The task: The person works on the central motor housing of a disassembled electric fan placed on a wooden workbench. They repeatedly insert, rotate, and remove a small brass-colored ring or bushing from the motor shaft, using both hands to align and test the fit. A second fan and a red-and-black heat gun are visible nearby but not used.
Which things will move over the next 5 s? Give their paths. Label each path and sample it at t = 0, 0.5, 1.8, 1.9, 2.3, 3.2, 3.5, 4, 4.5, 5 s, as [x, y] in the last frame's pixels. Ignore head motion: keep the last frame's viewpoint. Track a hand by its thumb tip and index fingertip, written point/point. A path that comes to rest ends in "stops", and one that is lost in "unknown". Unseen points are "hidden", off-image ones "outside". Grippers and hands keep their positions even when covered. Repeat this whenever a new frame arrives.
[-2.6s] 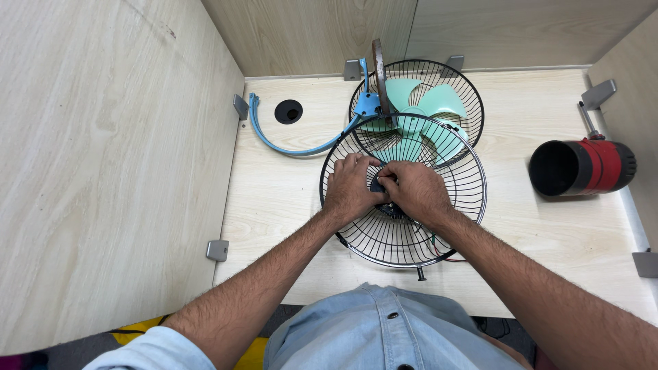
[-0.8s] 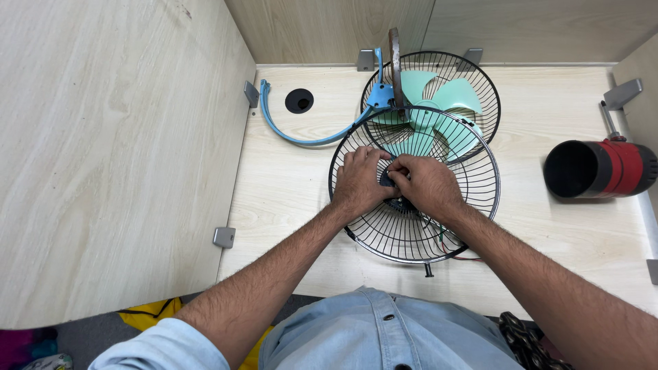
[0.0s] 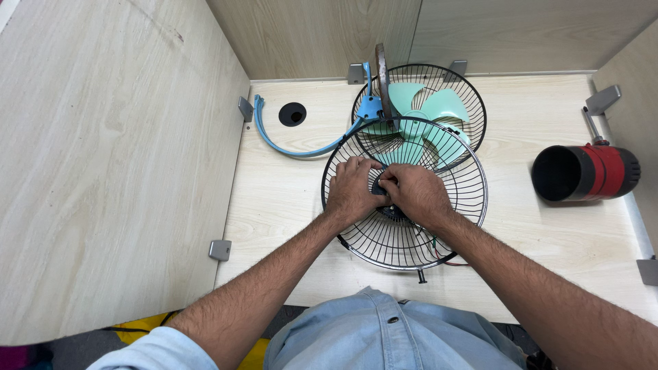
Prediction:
left hand: [392, 204]/[376, 168] [393, 203]/[376, 166] [394, 204]/[376, 167] [393, 203]/[375, 168] [393, 204]/[375, 168] [391, 204]/[375, 169] [387, 198]/[377, 175] [390, 189]/[382, 182] [405, 218]/[387, 165] [409, 213]/[385, 165]
right hand: [382, 185]/[387, 183] [383, 186]/[386, 183] [382, 188]/[389, 184] [383, 188]/[386, 179] [385, 188]/[388, 184] [380, 189]/[386, 177] [400, 196]/[408, 173] [404, 215]/[416, 179] [417, 206]/[419, 194] [421, 199]/[421, 195]

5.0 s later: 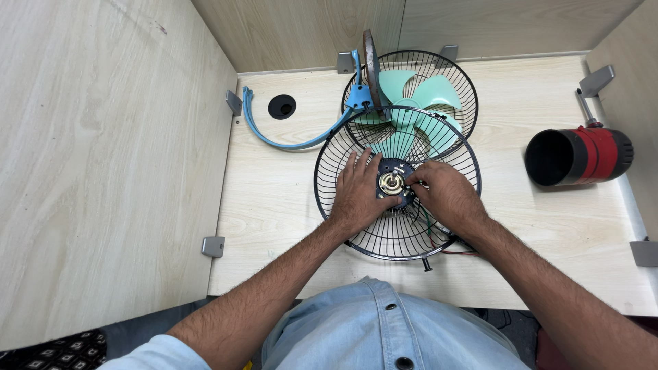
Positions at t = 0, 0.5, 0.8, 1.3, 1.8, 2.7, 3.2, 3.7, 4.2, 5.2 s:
left hand: [401, 204]/[375, 156] [401, 201]/[396, 166] [398, 198]/[395, 177] [399, 196]/[393, 180] [398, 199]/[390, 178] stops
right hand: [413, 189]/[412, 185] [412, 193]/[416, 174] [409, 202]/[421, 166] [408, 200]/[413, 168] [408, 196]/[413, 190] stops

